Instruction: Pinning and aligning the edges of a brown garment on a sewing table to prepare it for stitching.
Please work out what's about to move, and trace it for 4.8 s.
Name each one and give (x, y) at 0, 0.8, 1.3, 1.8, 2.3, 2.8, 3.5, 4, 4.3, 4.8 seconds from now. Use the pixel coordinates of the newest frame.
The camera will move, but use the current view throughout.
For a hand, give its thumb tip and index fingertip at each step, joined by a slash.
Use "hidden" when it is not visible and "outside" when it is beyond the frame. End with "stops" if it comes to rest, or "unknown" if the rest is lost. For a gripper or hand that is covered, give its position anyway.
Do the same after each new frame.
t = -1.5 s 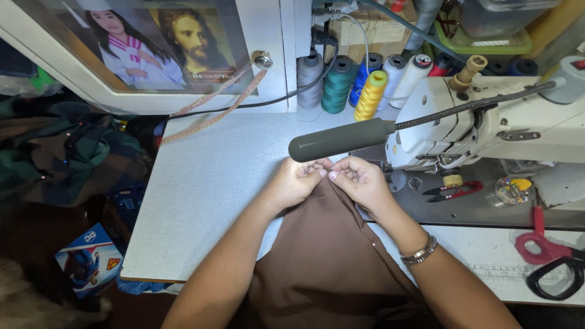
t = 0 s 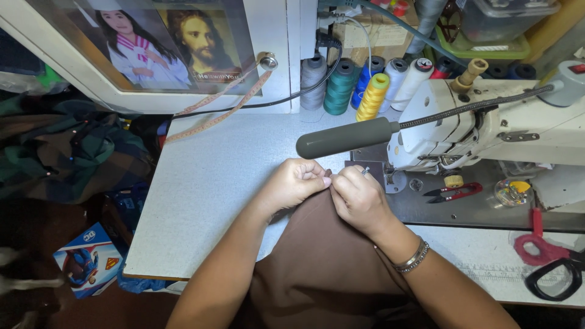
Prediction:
left hand: (323, 182)/(330, 181) (319, 184)/(327, 182) (321, 176)/(327, 179) (312, 166)/(317, 169) (303, 169)/(309, 170) (299, 167)/(297, 166) (299, 164)/(300, 160) (298, 163)/(308, 161) (304, 169)/(309, 162) (295, 164)/(298, 158)
right hand: (330, 179)/(332, 185) (333, 175)/(333, 176) (337, 173)/(332, 175) (332, 185)/(330, 174) (336, 202)/(335, 201) (346, 218)/(338, 206) (324, 196)/(314, 184) (326, 196)/(315, 185) (328, 198)/(317, 185) (335, 207)/(328, 196)

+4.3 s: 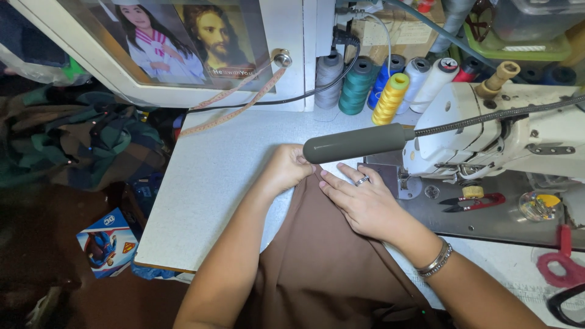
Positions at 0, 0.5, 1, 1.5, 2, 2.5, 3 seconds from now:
small sewing pin: hidden hidden hidden hidden hidden (338, 193) (327, 181)
right hand: (336, 202)/(325, 188) (343, 211)/(337, 199) (450, 247)/(435, 239) (539, 202)/(539, 196) (552, 211)/(543, 209) (346, 189)/(340, 189) (333, 179)/(328, 176)

